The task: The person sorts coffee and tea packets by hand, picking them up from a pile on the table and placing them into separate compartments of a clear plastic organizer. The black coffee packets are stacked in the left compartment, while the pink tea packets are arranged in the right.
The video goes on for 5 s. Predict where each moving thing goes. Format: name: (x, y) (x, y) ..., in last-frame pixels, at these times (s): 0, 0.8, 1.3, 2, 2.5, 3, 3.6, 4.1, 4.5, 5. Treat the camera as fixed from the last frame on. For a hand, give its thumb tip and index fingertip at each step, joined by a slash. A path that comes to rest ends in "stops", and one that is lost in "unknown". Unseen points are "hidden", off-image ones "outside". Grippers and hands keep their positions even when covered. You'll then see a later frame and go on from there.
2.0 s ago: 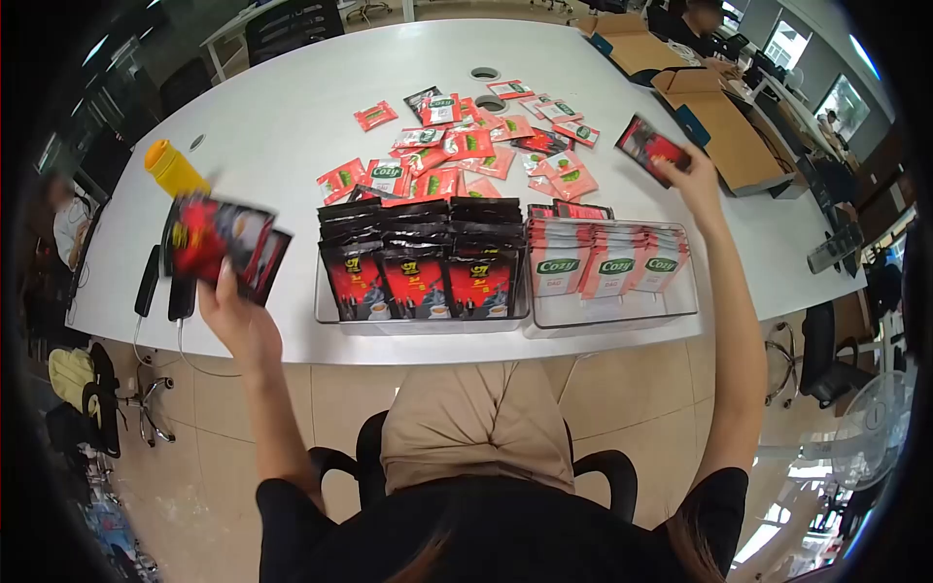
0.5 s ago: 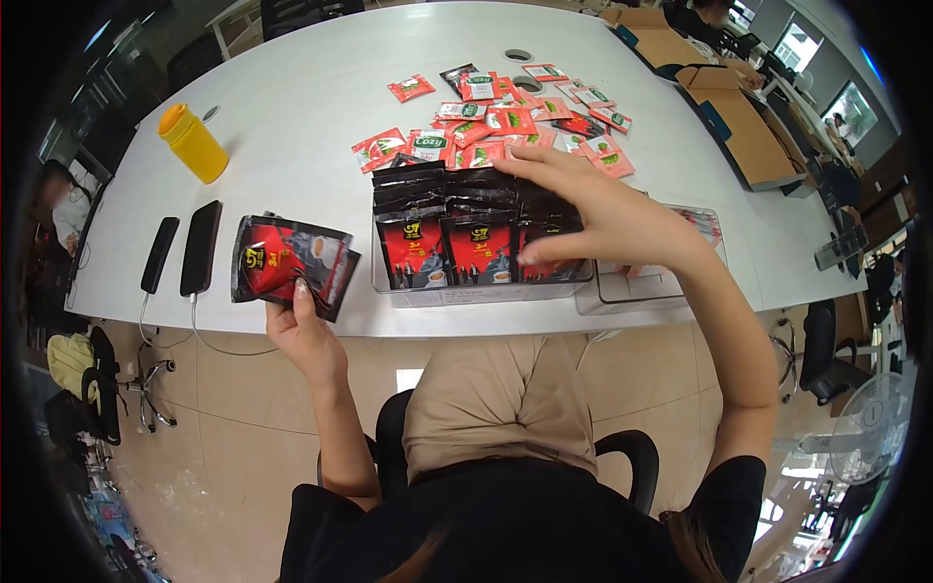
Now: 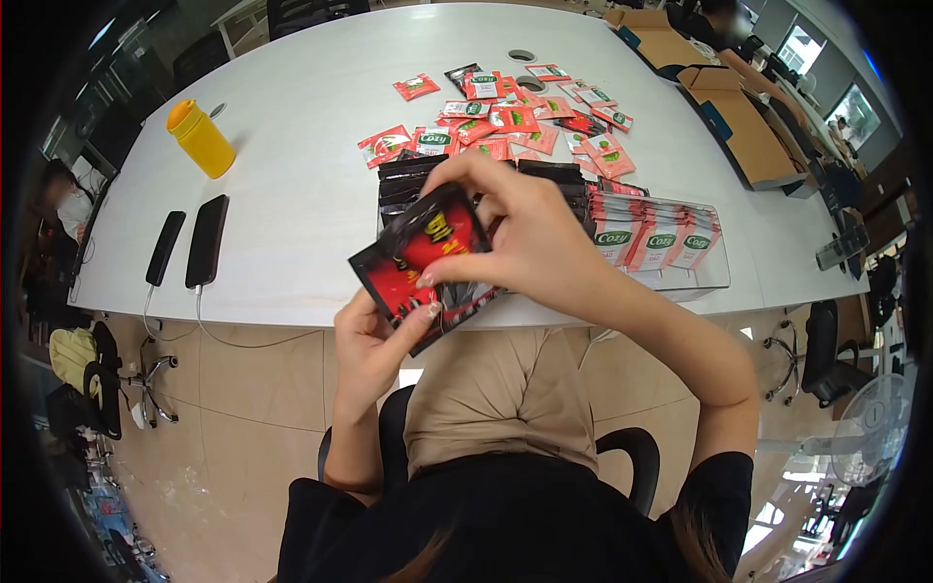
black coffee packet: (433, 245) (488, 244) (477, 253) (469, 242) (470, 237) (477, 240) stops
black coffee packet: (391, 289) (402, 225) (414, 227) (422, 232) (418, 214) (414, 231) stops
left hand: (430, 310)/(421, 276) (403, 228)/(362, 187) (413, 229)/(392, 196) (413, 275)/(422, 147) (413, 247)/(420, 144) (437, 248)/(411, 139) (498, 121)/(509, 106) (493, 131)/(514, 102) (509, 113)/(514, 103) (469, 136)/(480, 99)
right hand: (434, 278)/(447, 192) (492, 262)/(487, 222) (494, 240)/(487, 220) (487, 247)/(457, 144) (485, 241)/(460, 143) (593, 237)/(623, 149) (749, 255)/(731, 234) (755, 266)/(720, 228) stops

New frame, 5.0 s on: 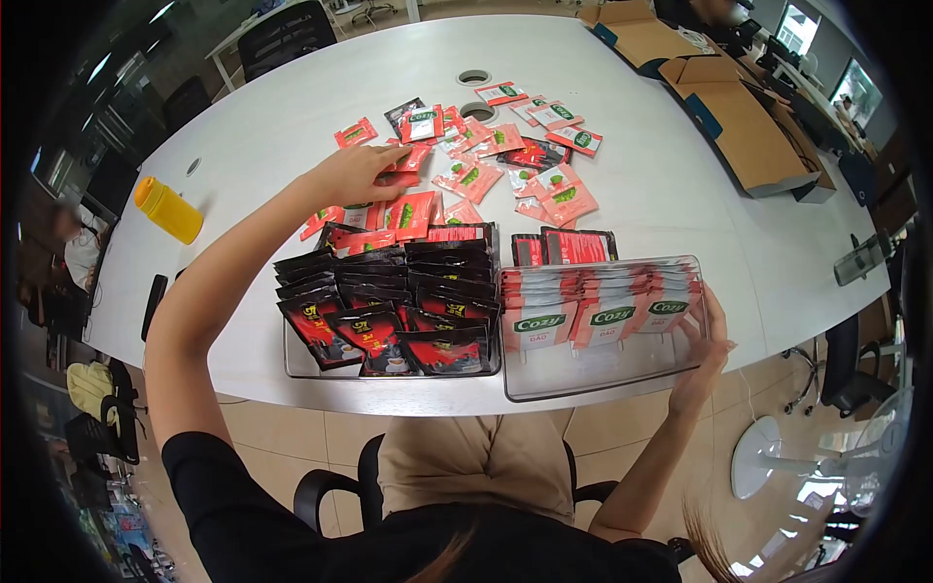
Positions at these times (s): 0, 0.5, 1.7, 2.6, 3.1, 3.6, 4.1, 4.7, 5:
pink Cozy tea packet: (397, 163) (371, 119) (606, 355) (541, 341) (539, 332) stops
pink Cozy tea packet: hidden (375, 110) (438, 431) (452, 427) (472, 427) (612, 339) (609, 327) stops
pink Cozy tea packet: hidden (378, 100) (391, 409) (410, 394) (430, 393) (459, 433) (484, 428) (526, 416) (654, 357)
left hand: (394, 194)/(407, 147) (361, 124)/(363, 112) (411, 446)/(410, 425) (427, 440)/(423, 414) (434, 436)/(441, 410) (457, 449)/(452, 422) (455, 443)/(440, 427) (497, 437)/(491, 417) (489, 443)/(484, 427)
right hand: (735, 340)/(703, 284) (732, 338)/(705, 287) (599, 342)/(629, 311) (554, 371)/(548, 363) (499, 445)/(504, 436) (633, 345)/(630, 329) (603, 362)/(607, 367) (552, 448)/(558, 410) (658, 390)/(663, 367)

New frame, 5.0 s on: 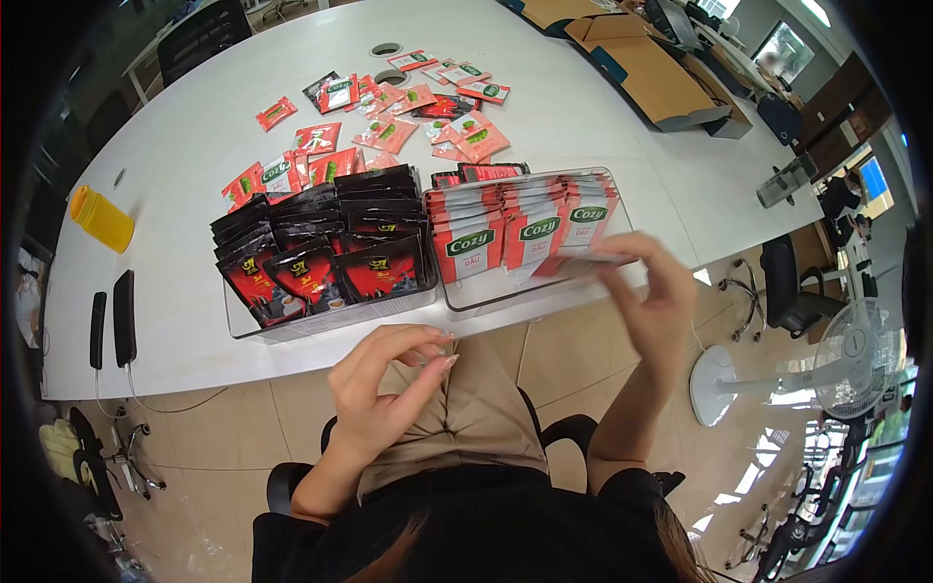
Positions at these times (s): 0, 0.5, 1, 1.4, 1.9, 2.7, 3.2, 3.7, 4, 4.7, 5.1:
pink Cozy tea packet: (586, 261) (586, 244) (583, 228) (559, 228) stops
left hand: (442, 356)/(433, 332) (422, 360)/(424, 341) (421, 362)/(426, 343) (421, 363)/(426, 349) (510, 557)/outside (636, 537)/outside (631, 543)/outside (627, 545)/outside (639, 536)/(735, 576) (184, 314)/(180, 299) (173, 312)/(174, 296)
right hand: (596, 272)/(594, 245) (609, 233)/(611, 221) (550, 283)/(545, 253) (561, 277)/(559, 250) (594, 263)/(583, 247) (592, 268)/(576, 251) (588, 268)/(575, 250) (590, 269)/(574, 251) (570, 270)/(568, 258) (445, 309)/(480, 297) (468, 214)/(484, 198)

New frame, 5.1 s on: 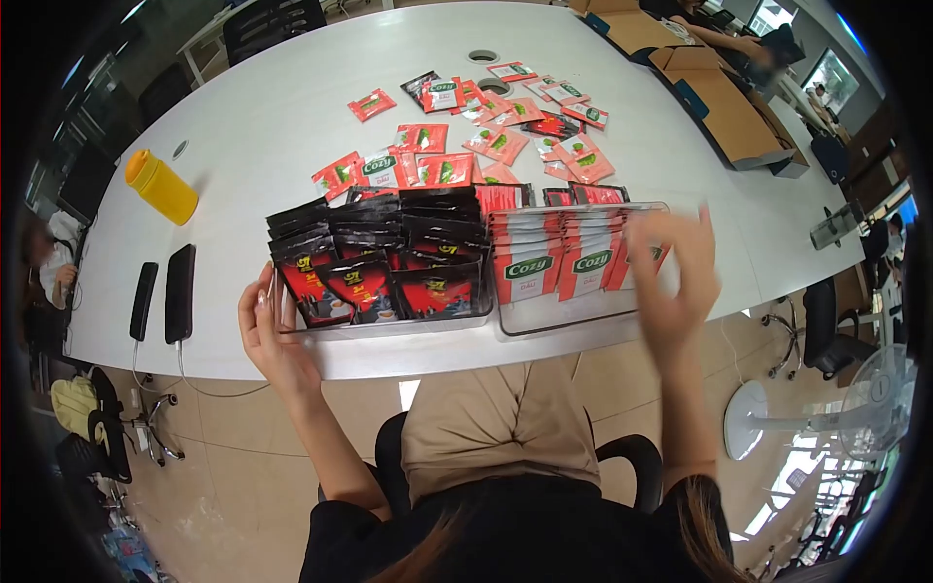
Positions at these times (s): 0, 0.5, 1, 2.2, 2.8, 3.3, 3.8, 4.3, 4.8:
pink Cozy tea packet: hidden (585, 150) (589, 150) (491, 133) (576, 124) (542, 401) (548, 391) (550, 282) (528, 290)
pink Cozy tea packet: hidden hidden hidden (487, 135) (583, 126) (508, 333) (565, 441) (510, 412) (489, 401)
pink Cozy tea packet: hidden hidden hidden (487, 138) (581, 129) (569, 321) (542, 458) (500, 446) (481, 438)
left hand: (258, 297)/(260, 280) (256, 295)/(259, 273) (269, 291)/(262, 285) (264, 298)/(246, 292) (275, 401)/(278, 372) (522, 362)/(495, 302) (544, 423)/(553, 377) (499, 411)/(479, 345) (486, 399)/(477, 371)
right hand: (623, 245)/(638, 232) (584, 178)/(599, 160) (597, 160)/(594, 138) (505, 158)/(505, 128) (600, 150)/(612, 120) (554, 380)/(542, 353) (581, 407)/(573, 362) (551, 300)/(564, 265) (539, 344)/(542, 331)

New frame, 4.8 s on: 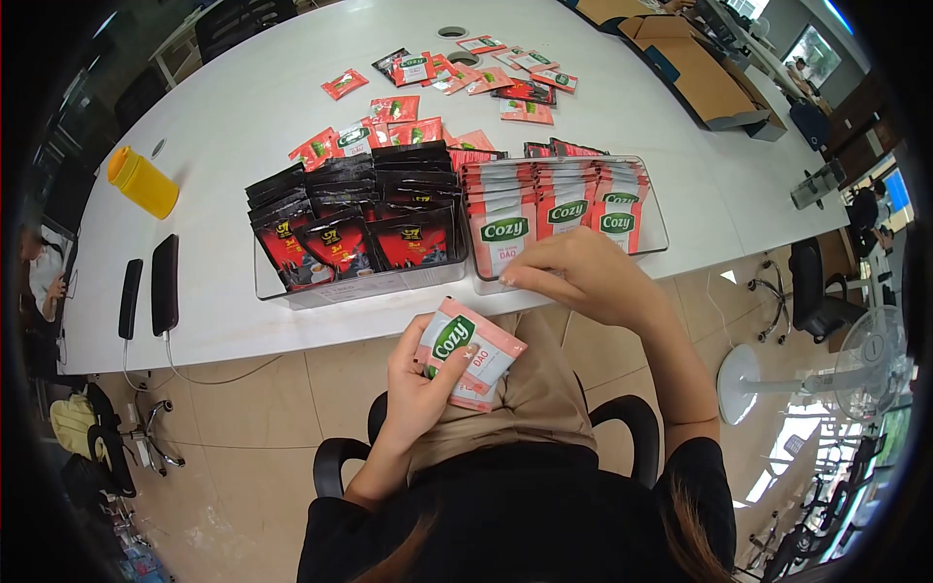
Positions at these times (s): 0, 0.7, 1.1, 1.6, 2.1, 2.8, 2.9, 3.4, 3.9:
pink Cozy tea packet: (471, 347) (516, 359) (587, 222) (588, 233) (580, 223) (589, 232) (589, 232) (589, 232) (571, 247)
pink Cozy tea packet: (466, 389) (486, 387) (508, 378) (505, 365) (504, 354) (641, 220) (638, 211) (619, 228) (624, 219)
left hand: (469, 350)/(458, 322) (510, 369)/(500, 329) (528, 384)/(506, 310) (519, 371)/(502, 319) (520, 370)/(500, 314) (506, 499)/(503, 456) outside unknown
right hand: (518, 288)/(520, 279) (523, 340)/(528, 313) (604, 214)/(609, 197) (571, 271)/(574, 264) (567, 268)/(563, 249) (675, 211)/(679, 198) (674, 203)/(676, 191) (608, 243)/(612, 239) (587, 275)/(587, 255)

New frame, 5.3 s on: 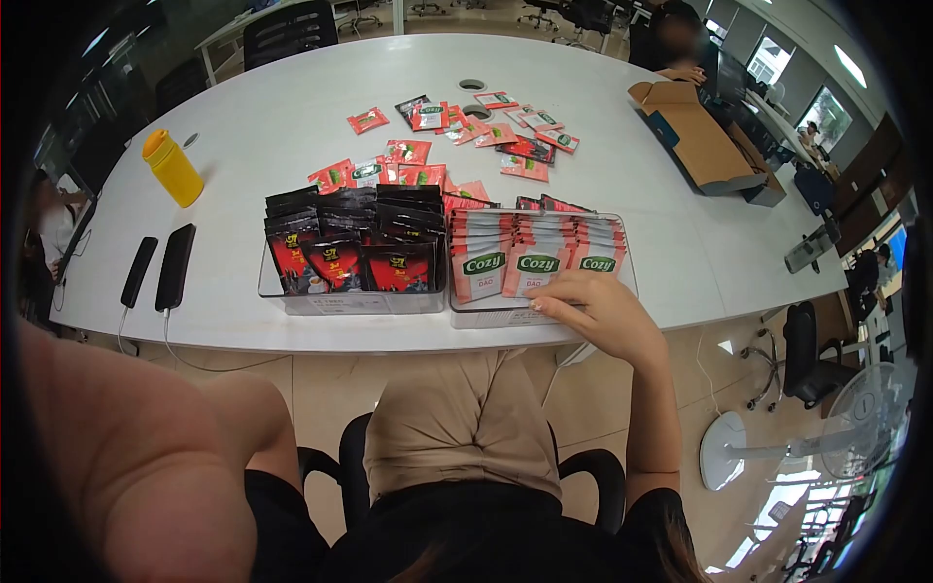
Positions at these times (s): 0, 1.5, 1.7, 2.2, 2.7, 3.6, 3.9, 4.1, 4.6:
pink Cozy tea packet: (429, 115) (427, 105) (402, 106) stops
black coffee packet: (408, 108) (415, 109) (381, 106) hidden hidden (189, 254) (212, 246) stops
black coffee packet: (528, 149) (528, 149) (528, 149) (541, 149) (543, 149) (230, 267) (243, 267) stops
black coffee packet: (567, 206) (567, 206) (567, 206) (567, 206) (567, 206) (562, 198) (583, 178) (574, 143) (359, 157)
left hand: (203, 500)/(119, 454) (398, 111)/(427, 93) (372, 98)/(372, 96) (527, 163)/(524, 142) (517, 157)/(512, 153) (198, 276)/(212, 273) (213, 269)/(225, 264) stops
right hand: (543, 303)/(539, 295) (655, 256)/(640, 258) (646, 256)/(635, 257) (640, 257)/(632, 256) (639, 258)/(630, 258) (597, 216)/(581, 193) (595, 187)/(596, 181) (585, 153)/(581, 157) (380, 168)/(374, 120)

